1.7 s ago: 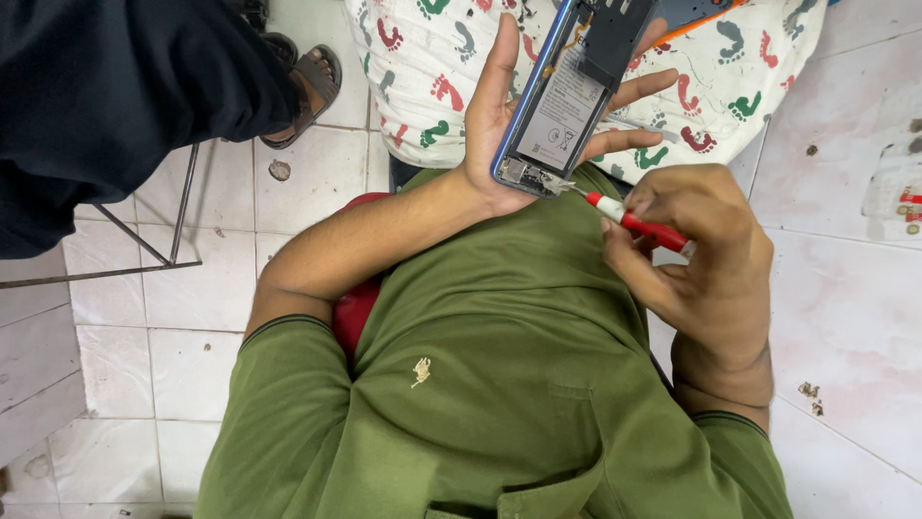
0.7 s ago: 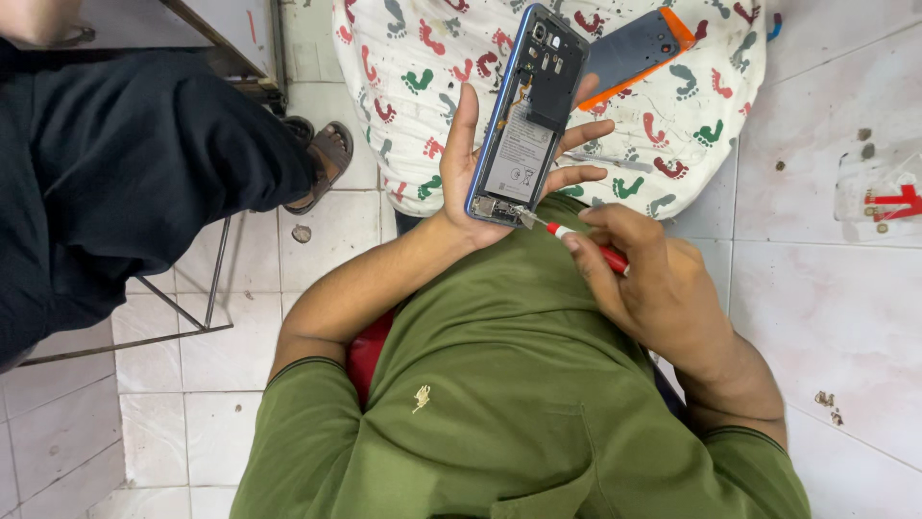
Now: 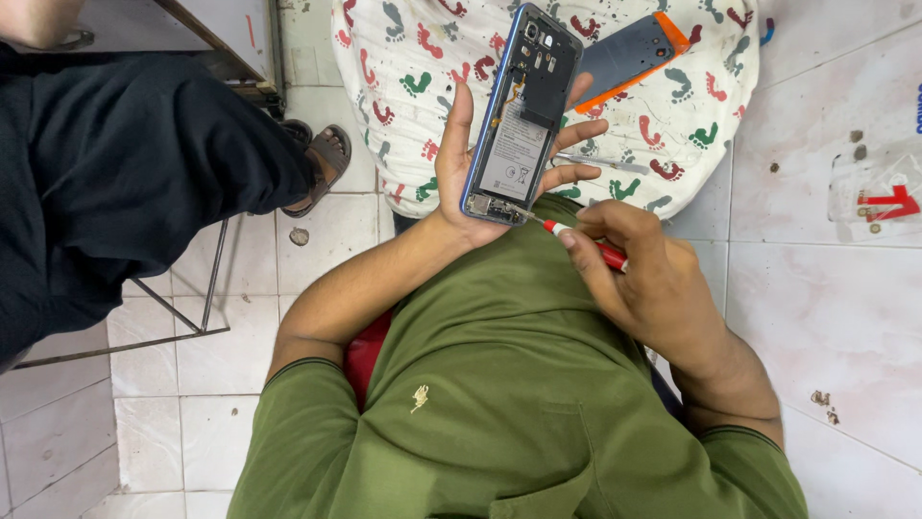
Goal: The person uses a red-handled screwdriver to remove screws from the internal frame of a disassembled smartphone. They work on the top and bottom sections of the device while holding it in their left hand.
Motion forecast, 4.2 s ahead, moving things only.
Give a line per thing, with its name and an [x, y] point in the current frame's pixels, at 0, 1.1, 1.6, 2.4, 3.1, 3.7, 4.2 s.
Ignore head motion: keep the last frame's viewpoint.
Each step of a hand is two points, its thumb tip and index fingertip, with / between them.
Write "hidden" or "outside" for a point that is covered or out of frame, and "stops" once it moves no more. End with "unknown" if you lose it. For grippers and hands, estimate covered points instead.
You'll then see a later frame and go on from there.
blue smartphone with open back: [521, 117] [514, 114] [493, 123] [501, 118] [475, 114] stops
red and white screwdriver: [588, 245] [678, 216] [588, 221] [563, 213] [546, 193] [556, 222] [554, 212]
left hand: [452, 82]/[563, 62] [447, 61]/[571, 41] [430, 57]/[549, 37] [440, 60]/[553, 51] [411, 43]/[535, 29] [409, 48]/[535, 21] [412, 59]/[522, 36]
right hand: [560, 246]/[602, 205] [653, 227]/[665, 202] [569, 231]/[655, 224] [526, 213]/[611, 211] [518, 228]/[598, 204] [532, 203]/[610, 163] [536, 210]/[613, 184]

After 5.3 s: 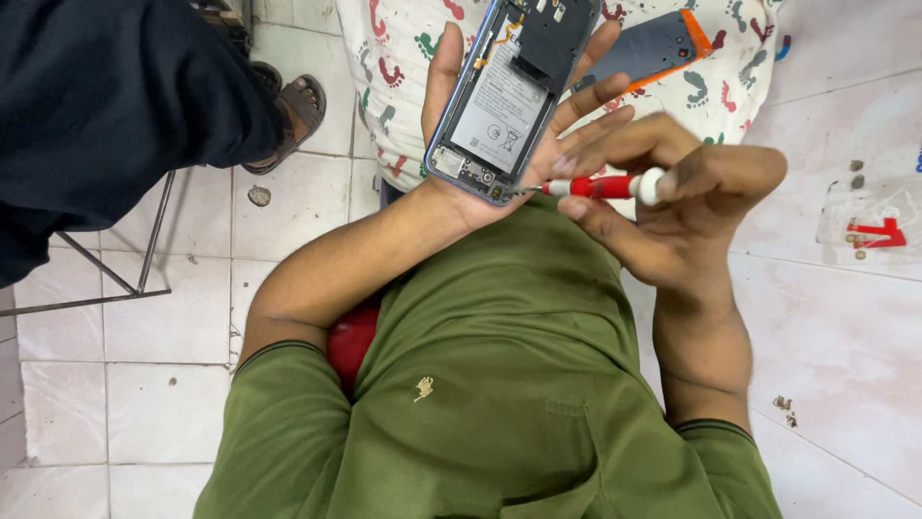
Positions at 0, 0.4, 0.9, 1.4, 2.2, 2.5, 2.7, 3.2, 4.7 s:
blue smartphone with open back: [513, 92] [522, 110] [512, 93] [409, 63] [474, 78] [491, 87] [493, 89] [490, 82] [503, 74]
red and white screwdriver: [598, 187] [539, 244] [548, 177] [524, 184] [644, 177] [606, 176] [594, 196] [582, 195] [591, 223]
left hand: [447, 8]/[590, 12] [467, 50]/[585, 38] [472, 42]/[551, 36] outside/[417, 11] [414, 1]/outside outside [437, 5]/outside [437, 12]/outside [451, 23]/[582, 4]
right hand: [576, 191]/[680, 168] [624, 152]/[660, 162] [623, 147]/[614, 141] [528, 196]/[522, 176] [630, 184]/[749, 181] [601, 191]/[699, 177] [575, 203]/[684, 196] [546, 207]/[654, 183] [561, 226]/[643, 227]

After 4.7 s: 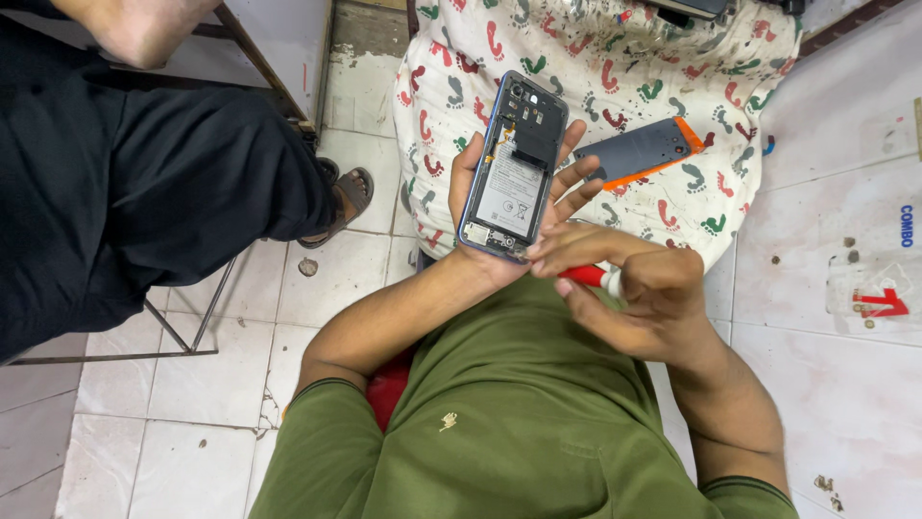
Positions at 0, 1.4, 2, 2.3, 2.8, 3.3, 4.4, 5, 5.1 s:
blue smartphone with open back: [513, 167] [516, 155] [510, 158] [503, 156] [502, 152] [494, 157] [510, 159] stops
red and white screwdriver: [582, 274] [581, 241] [568, 253] [640, 211] [701, 214] [646, 208] [618, 204] stops
left hand: [474, 132]/[572, 120] [475, 122]/[560, 105] [466, 117]/[555, 99] [451, 109]/[548, 88] [439, 114]/[555, 76] [429, 115]/[549, 81] [451, 141]/[560, 112] [441, 150]/[567, 118] [439, 153]/[568, 121]
right hand: [560, 280]/[622, 276] [561, 256]/[649, 239] [556, 254]/[644, 234] [640, 216]/[712, 186] [710, 211]/[764, 199] [642, 195]/[657, 166] [509, 276]/[511, 265] [553, 308]/[581, 307] [588, 256]/[616, 265]

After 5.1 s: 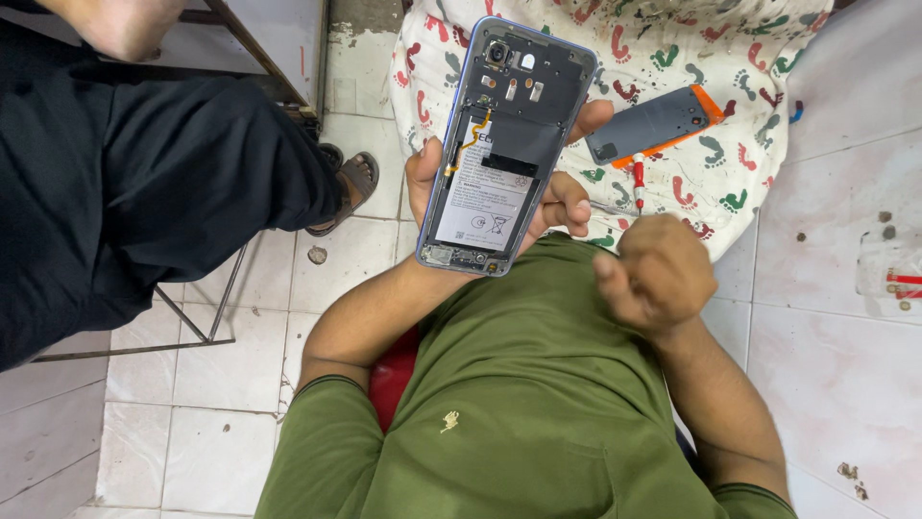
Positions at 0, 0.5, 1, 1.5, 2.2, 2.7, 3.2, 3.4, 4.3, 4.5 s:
blue smartphone with open back: [506, 147] [553, 181] [541, 171] [547, 185] [547, 173] [534, 158] [502, 158] [496, 160] [503, 162] [505, 161]
flat metal pry tool: [619, 211] [619, 211] [619, 211] [619, 211] [619, 211] [619, 211] [619, 211] [575, 205] [592, 190] [612, 202]
left hand: [424, 142]/[564, 99] [481, 176]/[605, 151] [485, 168]/[601, 150] [502, 181]/[602, 187] [495, 154]/[612, 149] [469, 130]/[598, 127] [443, 104]/[565, 81] [435, 104]/[559, 83] [445, 117]/[564, 88] [448, 115]/[562, 100]
right hand: [592, 242]/[621, 251] [600, 160]/[654, 78] [637, 106]/[623, 80] [618, 99]/[619, 91] [642, 96]/[657, 98] [663, 134]/[699, 114] [628, 190]/[633, 191] [597, 207]/[599, 198] [600, 194]/[609, 189] [626, 190]/[655, 182]

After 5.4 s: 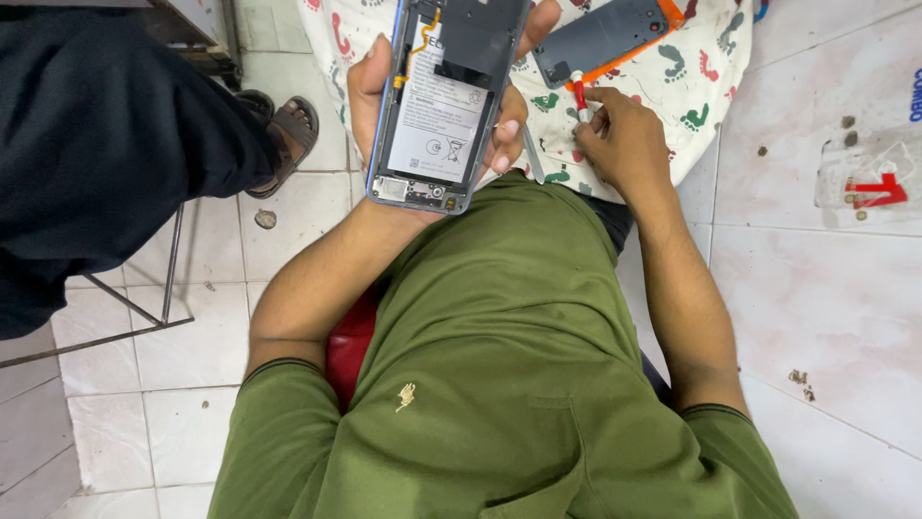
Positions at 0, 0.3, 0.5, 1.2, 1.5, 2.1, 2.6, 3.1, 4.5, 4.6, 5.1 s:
blue smartphone with open back: [447, 94] [450, 90] [457, 88] [455, 90] [454, 89] [454, 87] [439, 61] [440, 69] [441, 78] [443, 76] [434, 65]
red and white screwdriver: [581, 104] [610, 58] [621, 111] [470, 238] [493, 230] [450, 266] [448, 242] [482, 259] [487, 257] [485, 260] [487, 239]
left hand: [366, 38]/[503, 26] [376, 35]/[517, 0] [392, 24]/outside [395, 37]/[508, 7] [390, 34]/[507, 1] [397, 35]/[496, 5] [387, 29]/outside [385, 30]/outside [387, 30]/outside [387, 32]/outside [381, 30]/outside
right hand: [583, 129]/[591, 95] [615, 96]/[638, 35] [608, 148]/[749, 60] [515, 197]/[610, 213] [528, 192]/[631, 198] [507, 241]/[553, 216] [522, 219]/[608, 205] [524, 225]/[601, 202] [519, 222]/[588, 195] [518, 223]/[585, 209] [501, 214]/[600, 190]

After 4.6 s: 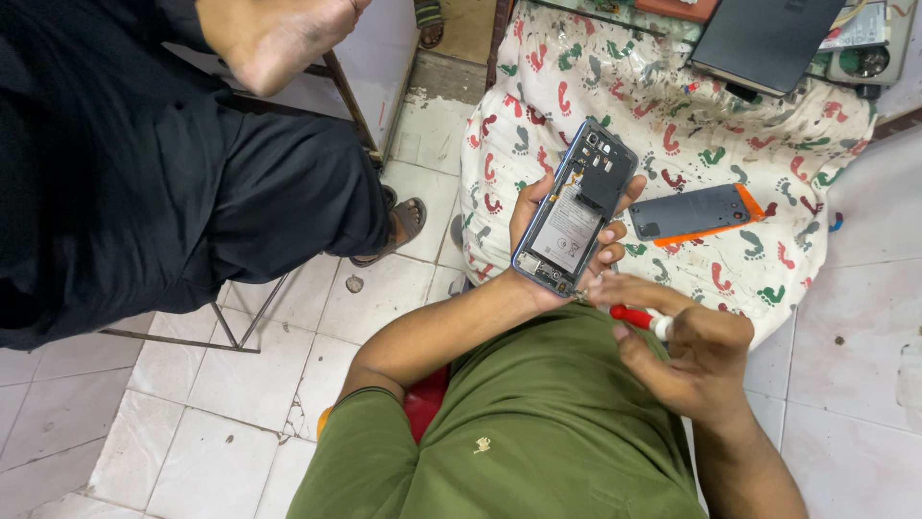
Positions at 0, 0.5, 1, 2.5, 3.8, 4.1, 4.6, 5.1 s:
blue smartphone with open back: [575, 209] [568, 201] [571, 199] [606, 233] [666, 243] [610, 186] [571, 164] [566, 169]
red and white screwdriver: [628, 316] [636, 312] [692, 272] hidden hidden [698, 272] stops
flat metal pry tool: [606, 272] [606, 272] [606, 272] [640, 230] hidden [788, 199] [766, 428] [658, 410]
left hand: [546, 174]/[621, 165] [540, 172]/[609, 166] [537, 162]/[613, 162] [614, 239]/[606, 161] [642, 286]/[653, 271] [604, 229]/[634, 211] [572, 205]/[606, 183] [567, 206]/[605, 184]
right hand: [614, 321]/[677, 319] [604, 310]/[692, 308] [691, 274]/[754, 260] [653, 261]/[646, 242] [703, 227]/[712, 209] [760, 286]/[767, 232] [770, 425]/[731, 426] [642, 480]/[641, 466]

